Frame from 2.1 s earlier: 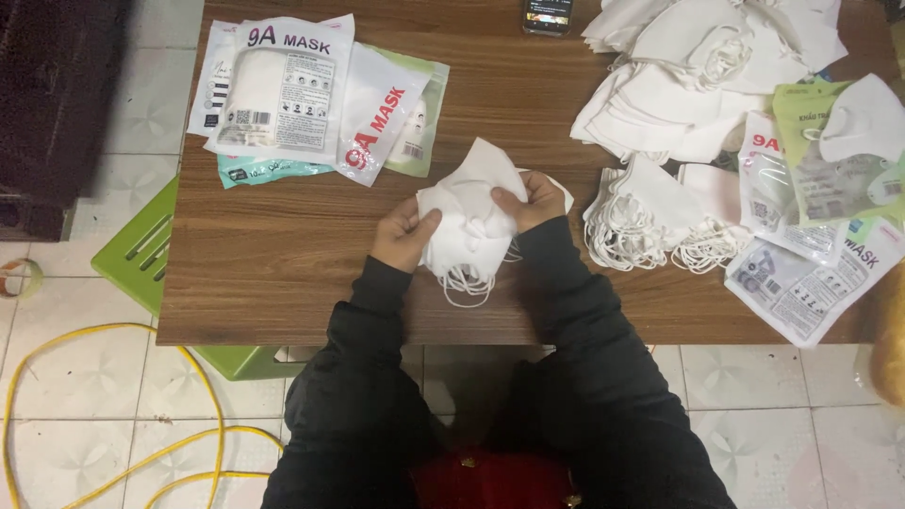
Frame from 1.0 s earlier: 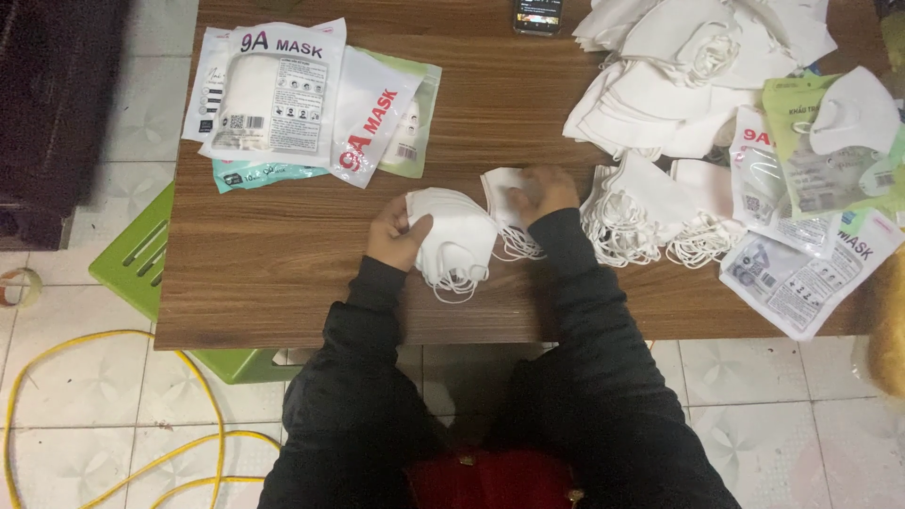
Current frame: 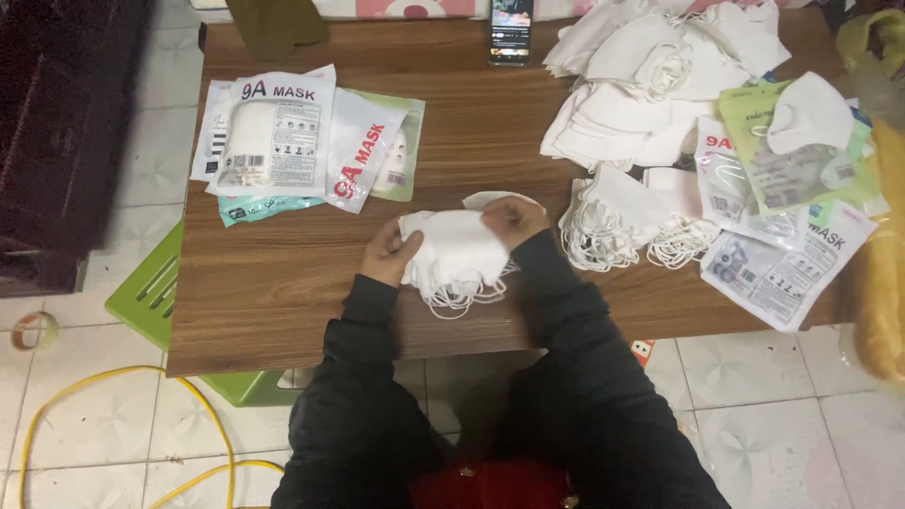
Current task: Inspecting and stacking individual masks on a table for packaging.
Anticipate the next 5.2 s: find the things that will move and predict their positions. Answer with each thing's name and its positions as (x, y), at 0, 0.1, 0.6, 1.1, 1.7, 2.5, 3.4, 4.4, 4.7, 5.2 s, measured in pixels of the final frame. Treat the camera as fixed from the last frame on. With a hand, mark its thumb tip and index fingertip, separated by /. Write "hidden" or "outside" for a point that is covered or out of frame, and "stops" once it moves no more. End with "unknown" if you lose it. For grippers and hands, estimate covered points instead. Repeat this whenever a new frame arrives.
stack of white folded masks: (450, 263) (448, 263) (426, 278) (433, 255) (435, 262) (425, 260) (437, 255) (436, 234) (425, 256) (422, 263)
left hand: (424, 229)/(412, 213) (422, 233)/(409, 216) (405, 255)/(389, 234) (381, 217)/(394, 231) (382, 223)/(419, 232) (365, 242)/(379, 221) (369, 219)/(422, 238) (411, 188)/(411, 195) (396, 200)/(410, 219) (392, 200)/(411, 224)
right hand: (482, 216)/(483, 207) (473, 228)/(472, 219) (433, 280)/(450, 226) (442, 283)/(453, 237) (440, 258)/(448, 237) (449, 244)/(448, 246) (445, 243)/(439, 231) (444, 226)/(456, 211) (416, 262)/(434, 235) (437, 251)/(433, 233)

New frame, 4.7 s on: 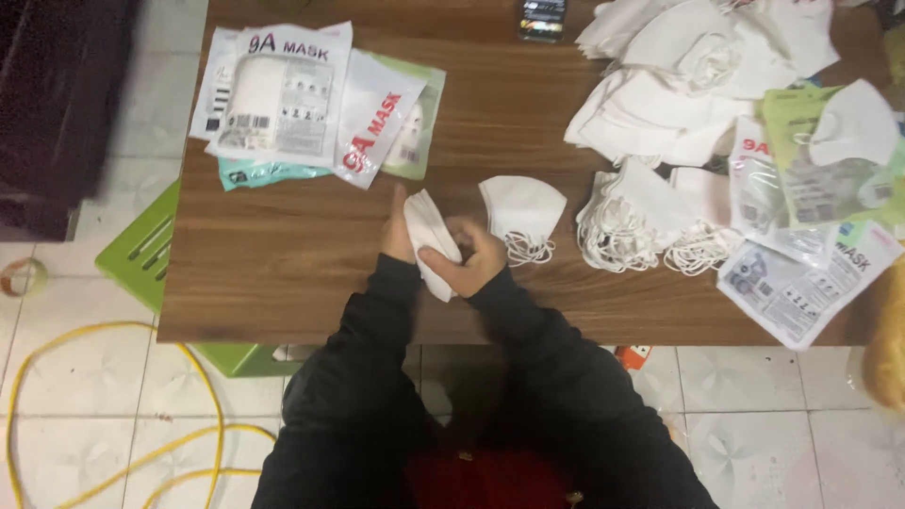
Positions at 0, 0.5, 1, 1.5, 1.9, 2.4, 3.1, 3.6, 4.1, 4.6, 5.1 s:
right hand: (421, 250)/(443, 222) (446, 241)/(443, 220) (449, 243)/(446, 223) (457, 228)/(446, 218) (440, 243)/(444, 218) (435, 248)/(437, 227) (447, 235)/(438, 229) (438, 247)/(440, 227) (439, 248)/(441, 224) (449, 235)/(449, 206) (431, 256)/(436, 227)

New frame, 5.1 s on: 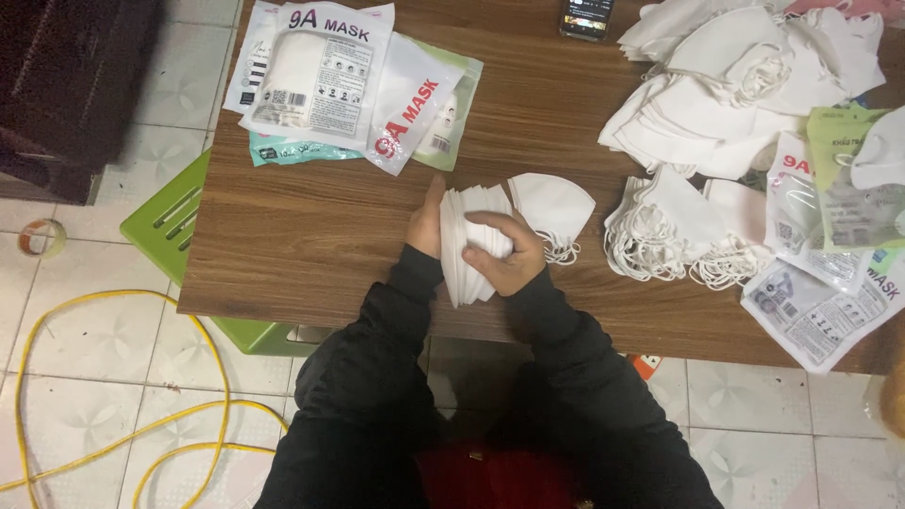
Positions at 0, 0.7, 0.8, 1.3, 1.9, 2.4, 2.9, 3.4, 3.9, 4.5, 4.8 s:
stack of white folded masks: (470, 242) (471, 242) (471, 242) (471, 240) (471, 241) (472, 241) (472, 240) (594, 163) (475, 195) (486, 221) (491, 208)
left hand: (438, 165)/(443, 185) (445, 169)/(451, 190) (445, 167)/(450, 188) (444, 167)/(451, 188) (439, 167)/(446, 187) (443, 169)/(446, 188) (445, 176)/(447, 192) (461, 184)/(444, 176) (484, 219)/(461, 185) (480, 241)/(474, 214) (484, 249)/(477, 215)
right hand: (461, 248)/(469, 219) (470, 242)/(468, 221) (462, 248)/(466, 220) (475, 234)/(472, 210) (462, 243)/(467, 216) (462, 247)/(464, 217) (465, 239)/(479, 197) (604, 189)/(628, 156) (512, 213)/(540, 178) (494, 232)/(508, 199) (526, 225)/(546, 192)

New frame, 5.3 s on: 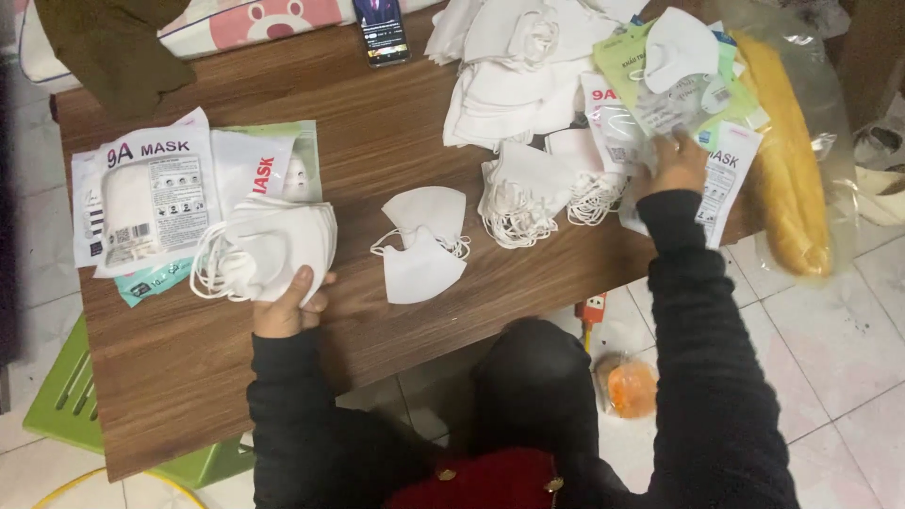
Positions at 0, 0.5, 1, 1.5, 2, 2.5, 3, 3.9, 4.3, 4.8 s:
stack of white folded masks: (271, 249) (236, 263) (229, 266) (225, 276) (205, 329) (354, 305) (400, 217) (400, 218) (377, 247) (350, 309)
light green mask pouch: (662, 85) (673, 75) (665, 71) (602, 37) (325, 275) (316, 276) (324, 295) (257, 318) (267, 334) (277, 338)
left hand: (311, 260)/(314, 266) (281, 273)/(286, 265) (280, 274)/(274, 254) (279, 283)/(266, 255) (261, 329)/(267, 319) (372, 343)/(374, 325) (364, 352)/(356, 315) (331, 287)/(298, 266) (313, 316)/(300, 296) (308, 316)/(307, 306)
right hand: (643, 167)/(656, 139) (674, 119)/(679, 116) (668, 139)/(683, 119) (625, 54)/(617, 46) (309, 278)/(308, 264) (379, 325)/(355, 290) (404, 214)/(425, 200) (403, 213)/(420, 192) (379, 245)/(410, 216) (352, 304)/(356, 281)

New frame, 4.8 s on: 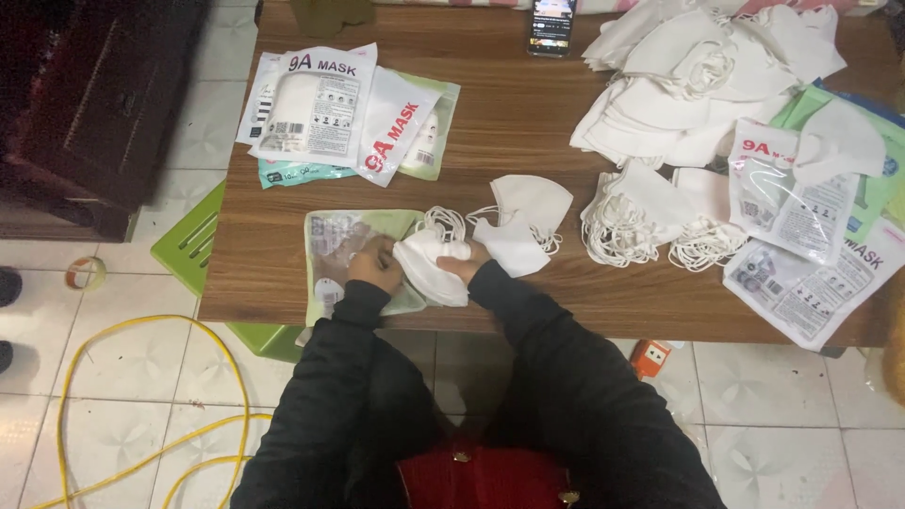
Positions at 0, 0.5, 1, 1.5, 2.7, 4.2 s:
stack of white folded masks: (434, 262) (438, 285) (434, 290) (401, 296) (258, 256) (258, 256)
light green mask pouch: (362, 263) (374, 265) (438, 289) (419, 288) (263, 246) (263, 246)
single white folded mask: (512, 249) (512, 249) (512, 249) (512, 249) (440, 276) (385, 189)
left hand: (392, 256)/(394, 248) (422, 273)/(414, 265) (450, 260)/(414, 237) (398, 291)/(379, 270) (420, 203)/(422, 194) (392, 201)/(394, 196)
right hand: (434, 260)/(443, 242) (413, 280)/(425, 274) (435, 278)/(428, 278) (429, 249)/(415, 253) (455, 295)/(448, 281) (498, 228)/(515, 198)

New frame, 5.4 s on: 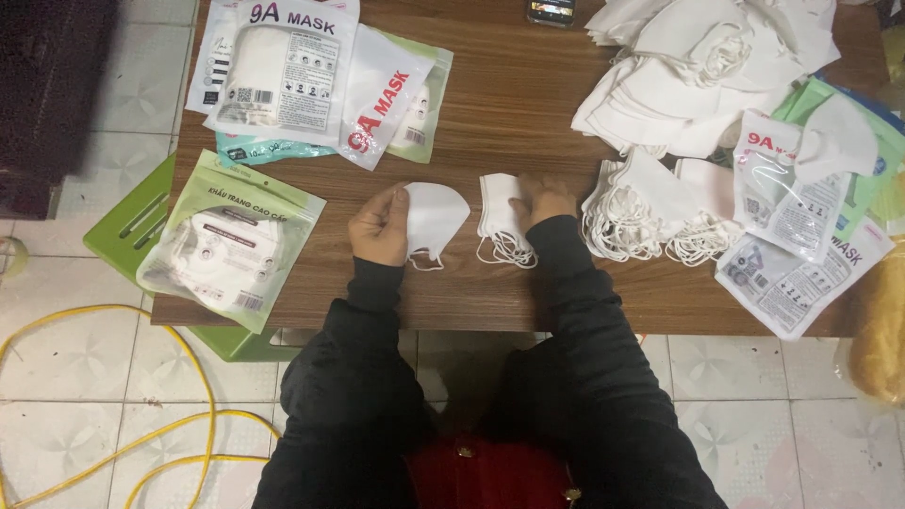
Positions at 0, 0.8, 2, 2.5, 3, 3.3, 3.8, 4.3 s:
single white folded mask: (433, 216) (436, 216) (446, 225) (428, 214) (443, 238) (444, 239) (436, 217) (434, 216)
single white folded mask: (505, 206) (489, 230) hidden hidden hidden hidden hidden hidden
single white folded mask: hidden hidden (505, 205) (509, 205) (462, 243) (461, 244) hidden hidden
left hand: (399, 191)/(404, 185) (416, 192)/(421, 185) (420, 197)/(429, 191) (401, 193)/(405, 183) (435, 206)/(441, 197) (438, 211)/(445, 200) (413, 199)/(415, 189) (409, 197)/(411, 187)
right hand: (512, 199)/(526, 183) (497, 204)/(501, 196) (505, 205)/(525, 179) (522, 181)/(531, 174) (469, 218)/(476, 209) (470, 216)/(475, 210) (509, 202)/(532, 175) (513, 201)/(522, 189)

